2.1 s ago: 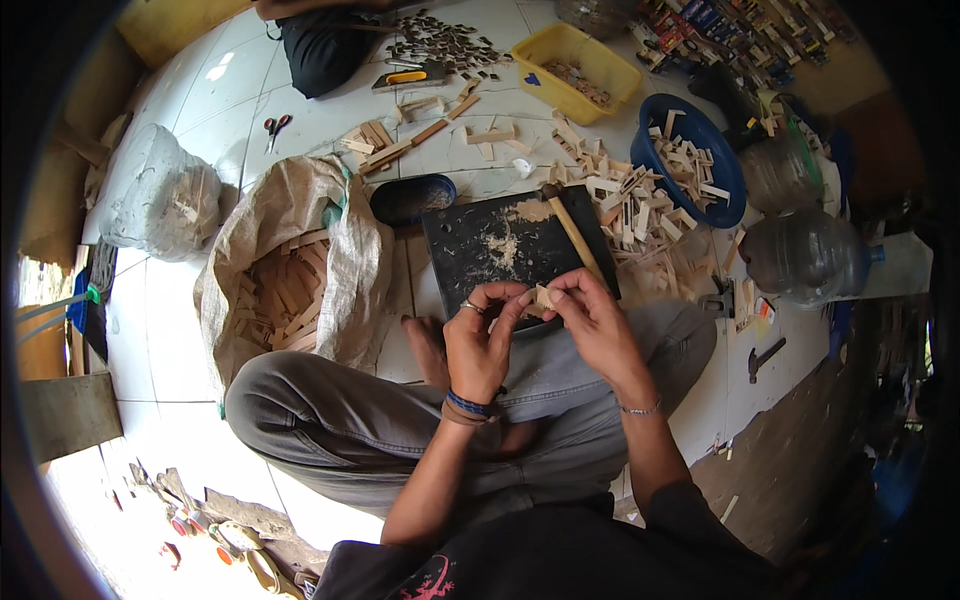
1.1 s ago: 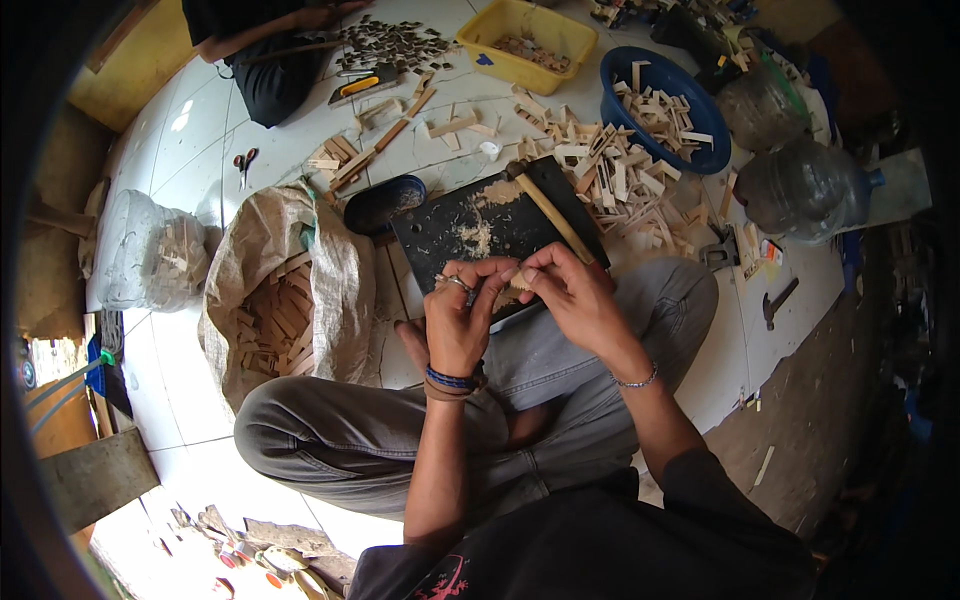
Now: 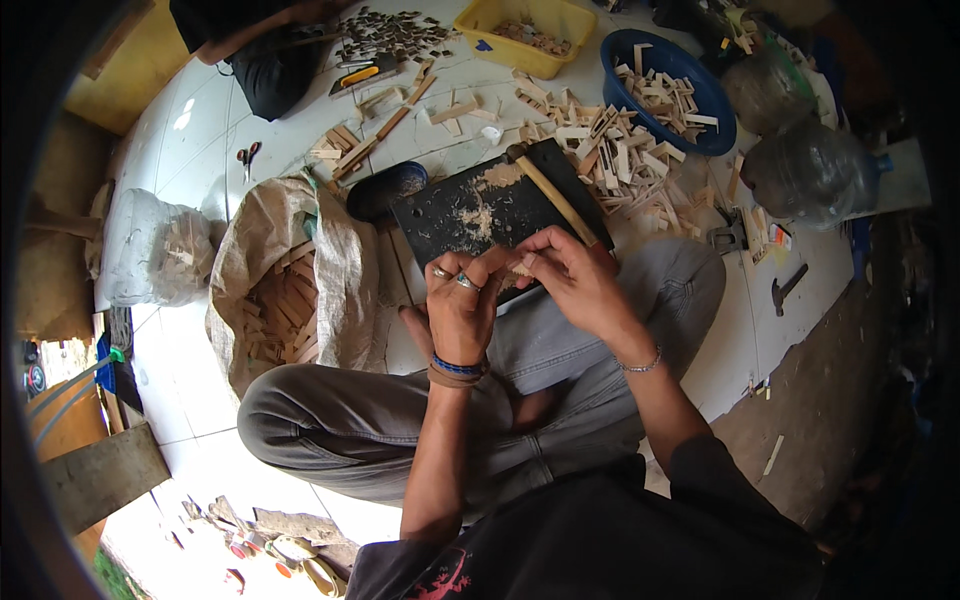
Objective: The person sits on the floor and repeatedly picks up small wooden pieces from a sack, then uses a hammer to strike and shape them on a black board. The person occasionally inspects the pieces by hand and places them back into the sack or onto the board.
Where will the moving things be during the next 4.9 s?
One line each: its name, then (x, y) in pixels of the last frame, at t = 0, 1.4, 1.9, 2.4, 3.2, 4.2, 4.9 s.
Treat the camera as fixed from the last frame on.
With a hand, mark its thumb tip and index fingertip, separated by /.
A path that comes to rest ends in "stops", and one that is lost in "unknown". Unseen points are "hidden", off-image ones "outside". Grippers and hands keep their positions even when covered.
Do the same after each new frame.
wooden-handled hammer: (549, 192) (577, 278) (598, 266) (544, 202) (532, 200) stops
small U-shaped wooden assembly: (522, 268) (534, 270) (532, 270) (530, 269) (536, 258) stops
left hand: (506, 266)/(502, 253) (510, 264)/(485, 254) (510, 264)/(487, 254) (511, 266)/(491, 251) (536, 276)/(527, 244) stops
right hand: (525, 256)/(523, 253) (633, 331)/(619, 282) (634, 328)/(624, 278) (543, 263)/(551, 265) (546, 253)/(552, 267) (552, 255)/(557, 265) (551, 252)/(560, 266)

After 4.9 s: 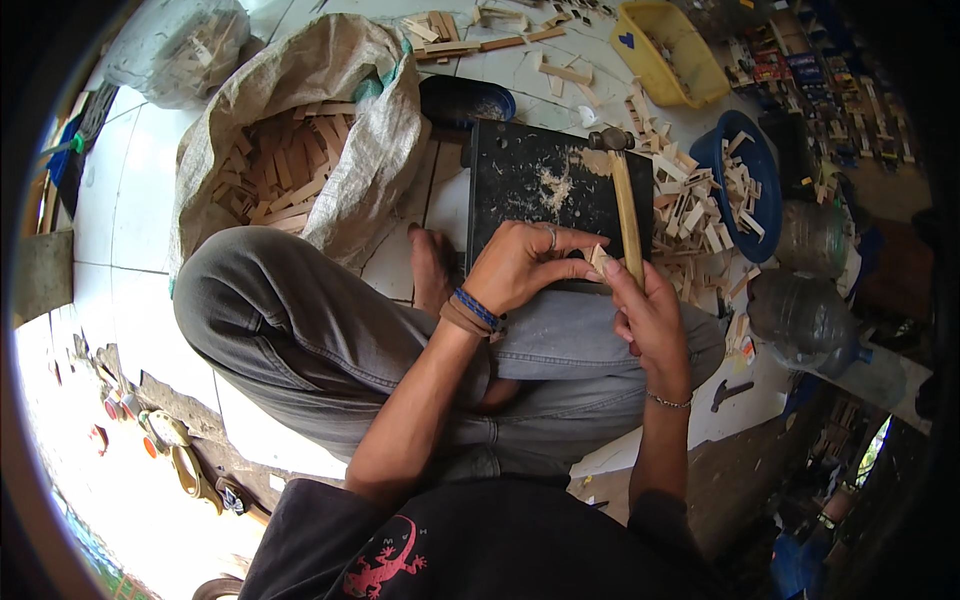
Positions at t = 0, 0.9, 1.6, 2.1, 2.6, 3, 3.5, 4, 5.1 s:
wooden-handled hammer: (626, 201) (612, 206) (602, 205) (652, 223) (621, 308) (612, 307) (644, 272) (621, 208) (616, 211)
small U-shaped wooden assembly: (598, 261) (591, 266) (576, 259) (576, 264) (578, 266) (575, 264) (583, 261) (577, 253) (583, 261)
left hand: (589, 273)/(600, 238) (578, 261)/(587, 251) (564, 267)/(572, 245) (561, 263)/(569, 241) (563, 265)/(571, 243) (566, 263)/(572, 241) (567, 262)/(573, 243) (566, 258)/(571, 235) (570, 260)/(582, 242)
right hand: (610, 261)/(605, 276) (600, 262)/(594, 281) (588, 259)/(580, 272) (644, 291)/(666, 253) (622, 369)/(648, 327) (627, 380)/(639, 333) (628, 341)/(645, 310) (597, 250)/(581, 267) (596, 257)/(588, 272)

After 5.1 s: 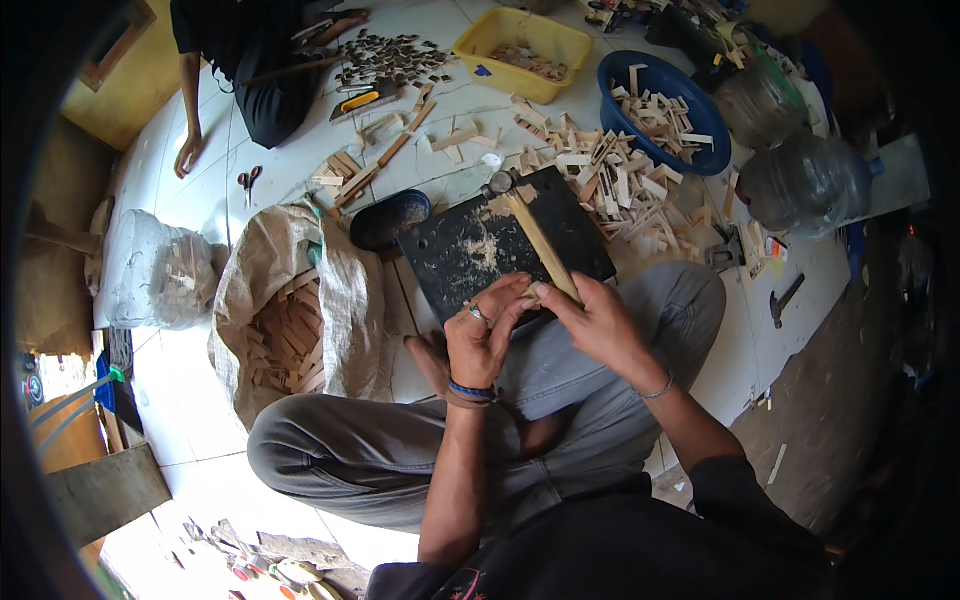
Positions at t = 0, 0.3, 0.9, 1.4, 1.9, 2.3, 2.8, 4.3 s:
wooden-handled hammer: (537, 237) (569, 239) (618, 293) (600, 287) (597, 259) (567, 218) (556, 219) (635, 272)
small U-shaped wooden assembly: (534, 295) (544, 293) (548, 291) stops
left hand: (522, 301)/(521, 283) (528, 301)/(527, 285) stops
right hand: (540, 287)/(549, 299) (599, 300)/(597, 255) (642, 343)/(635, 301) (633, 338)/(622, 291) (619, 315)/(618, 267) (571, 269)/(574, 287) (559, 271)/(566, 296) (659, 330)/(655, 285)

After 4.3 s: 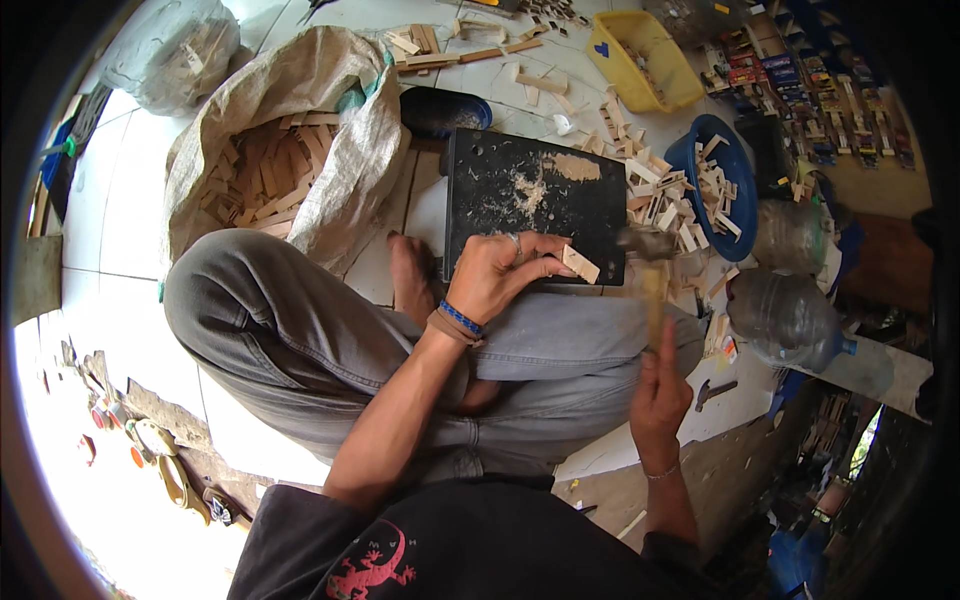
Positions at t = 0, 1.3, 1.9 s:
wooden-handled hammer: (655, 295) (707, 318) (581, 211)
small U-shaped wooden assembly: (579, 264) (581, 263) (531, 263)
left hand: (558, 266)/(561, 245) (556, 267)/(560, 247) (537, 245)/(528, 217)
right hand: (647, 354)/(668, 316) (642, 362)/(679, 327) (588, 251)/(597, 226)

